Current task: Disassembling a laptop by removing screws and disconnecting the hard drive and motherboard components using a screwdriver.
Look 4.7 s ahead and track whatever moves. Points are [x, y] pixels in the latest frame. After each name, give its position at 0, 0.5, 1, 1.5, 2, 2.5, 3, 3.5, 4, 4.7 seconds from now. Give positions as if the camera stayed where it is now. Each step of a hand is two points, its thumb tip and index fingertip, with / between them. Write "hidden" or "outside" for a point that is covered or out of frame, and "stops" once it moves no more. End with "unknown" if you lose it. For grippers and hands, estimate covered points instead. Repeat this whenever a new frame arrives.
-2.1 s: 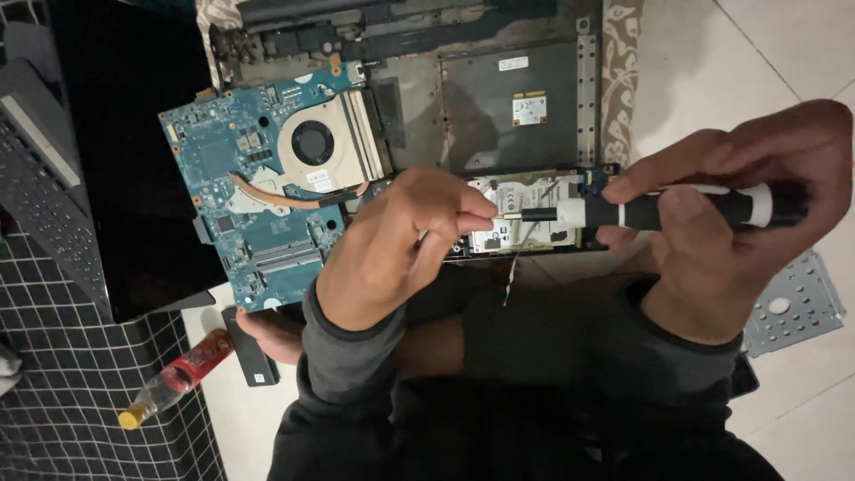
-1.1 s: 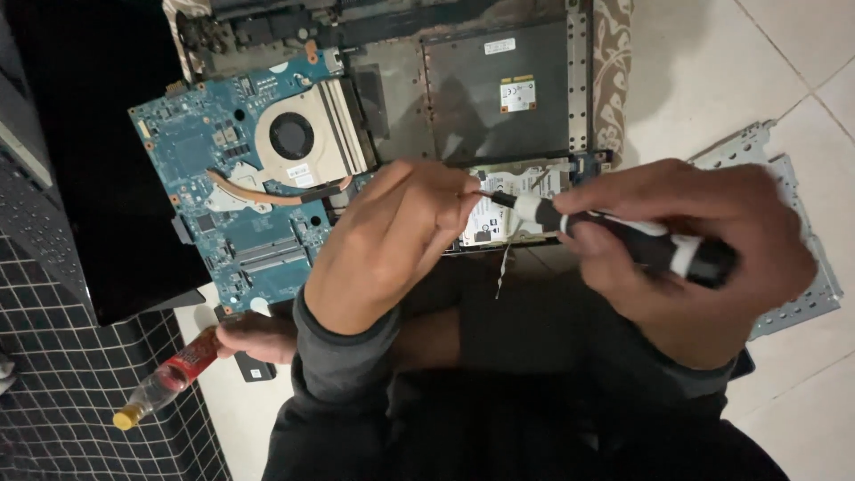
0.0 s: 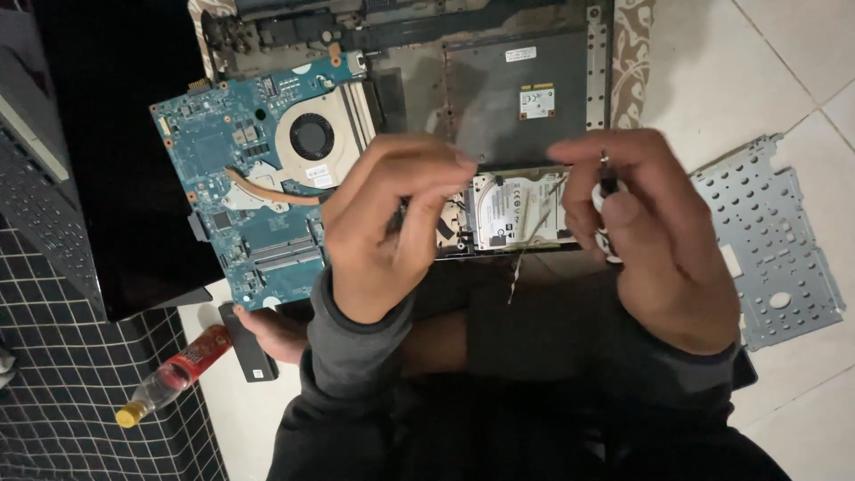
black and white screwdriver: [607, 214] [684, 179] [640, 193] hidden hidden hidden hidden hidden hidden [563, 259]
tiny metal screw: hidden [432, 161] [460, 162] [488, 180] [515, 197] hidden hidden hidden hidden hidden
left hand: [460, 175]/[464, 167] [435, 161]/[419, 147] [457, 174]/[449, 156] [498, 186]/[501, 177] [506, 198]/[511, 186] [502, 190]/[513, 179] [491, 210]/[483, 202] [449, 248]/[448, 239] [474, 258]/[482, 242] [463, 252]/[462, 240]
right hand: [606, 204]/[564, 150] [692, 192]/[708, 109] [613, 216]/[623, 163] [547, 238]/[533, 201] [548, 233]/[536, 196] [543, 222]/[514, 177] [561, 243]/[504, 205] [536, 267]/[490, 247] [547, 271]/[490, 248] [573, 294]/[527, 242]

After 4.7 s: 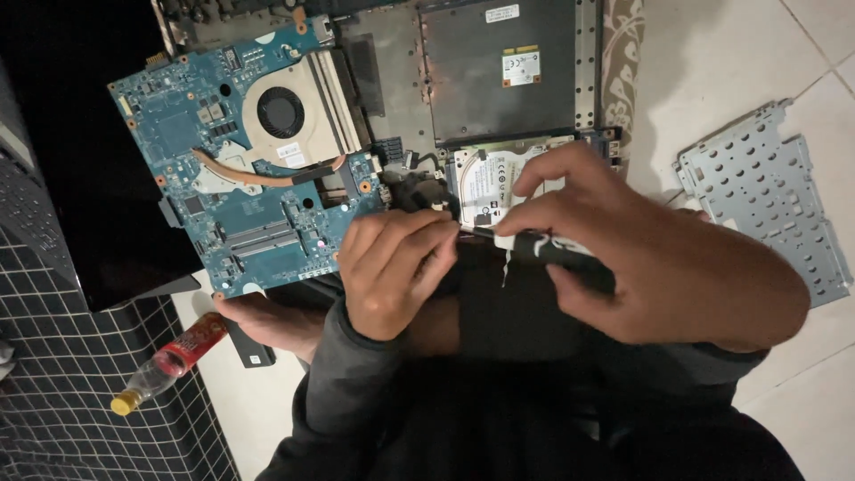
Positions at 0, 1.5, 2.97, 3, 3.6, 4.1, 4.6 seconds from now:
black and white screwdriver: [554, 246] [545, 216] [513, 246] [511, 248] [491, 277] [467, 254] [495, 276]
left hand: [450, 236]/[447, 224] [467, 245]/[464, 228] [515, 277]/[495, 275] [510, 280]/[488, 284] [482, 300]/[450, 310] [463, 280]/[417, 294] [486, 294]/[462, 299]
right hand: [565, 282]/[516, 228] [515, 271]/[542, 209] [502, 274]/[489, 236] [508, 282]/[491, 241] [513, 273]/[484, 252] [489, 270]/[464, 234] [520, 269]/[469, 244]

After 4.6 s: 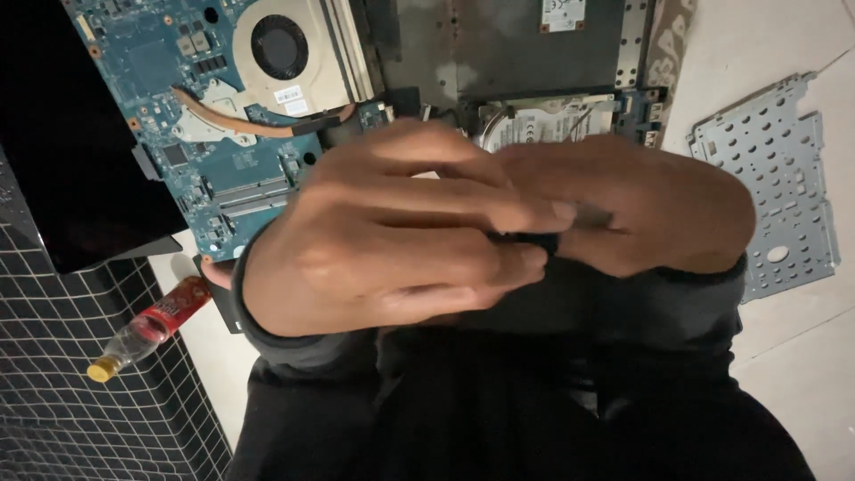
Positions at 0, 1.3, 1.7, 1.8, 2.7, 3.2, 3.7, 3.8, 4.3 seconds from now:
black and white screwdriver: [534, 243] [538, 208] [551, 214] [544, 206] [515, 233] [520, 226] [516, 229] [518, 230] [502, 220]
left hand: [533, 263]/[507, 267] [537, 223]/[493, 249] [548, 234]/[497, 263] [547, 230]/[491, 258] [515, 234]/[448, 270] [519, 233]/[467, 264] [517, 247]/[459, 271] [512, 235]/[449, 273] [501, 230]/[442, 265]
right hand: [552, 239]/[500, 207] [519, 239]/[530, 174] [522, 238]/[537, 181] [526, 270]/[515, 168] [511, 253]/[512, 194] [519, 269]/[485, 171] [523, 263]/[498, 194] [539, 232]/[501, 191] [537, 223]/[498, 198]

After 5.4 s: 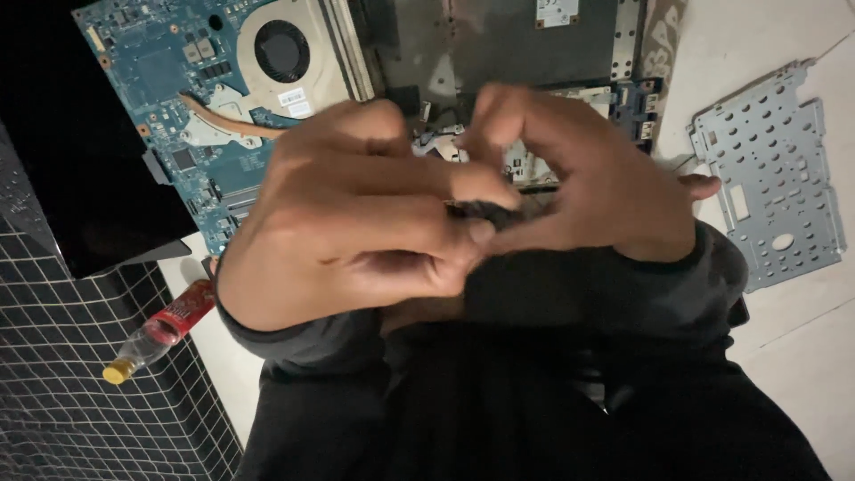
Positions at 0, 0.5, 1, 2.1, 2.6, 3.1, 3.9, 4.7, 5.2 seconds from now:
black and white screwdriver: [484, 214] [483, 220] [499, 234] [486, 214] [502, 232] [498, 216] [525, 172] [604, 102] [622, 93]
left hand: [484, 223]/[426, 259] [488, 238]/[431, 262] [489, 237]/[455, 257] [485, 225]/[430, 253] [489, 242]/[449, 271] [494, 238]/[458, 259] [515, 212]/[520, 206] [472, 185]/[479, 86] [467, 173]/[478, 103]
right hand: [482, 281]/[502, 176] [495, 262]/[480, 184] [509, 266]/[464, 209] [528, 234]/[481, 194] [516, 233]/[458, 187] [531, 231]/[482, 182] [528, 206]/[520, 161] [581, 158]/outside [588, 137]/outside

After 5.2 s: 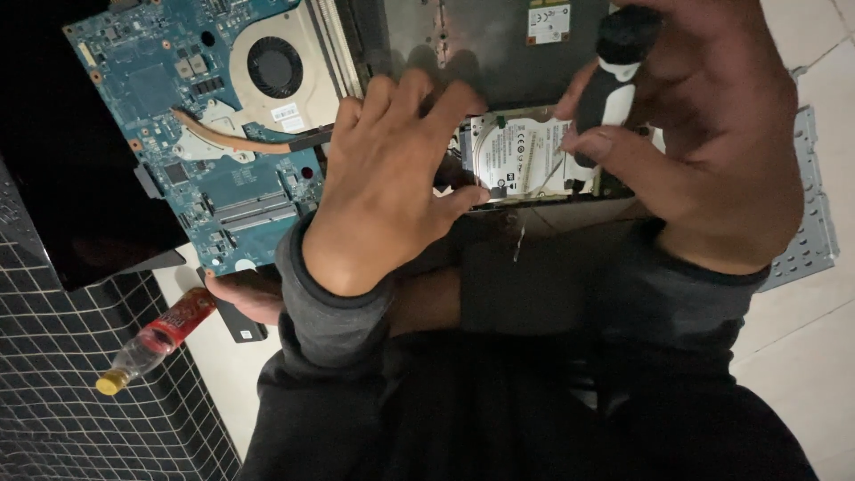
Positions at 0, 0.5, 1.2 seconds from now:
black and white screwdriver: [607, 99] [633, 103] [680, 70]
left hand: [461, 181]/[469, 112] [463, 191]/[469, 104] [493, 180]/[494, 105]
right hand: [576, 143]/outside [607, 135]/outside [660, 114]/outside

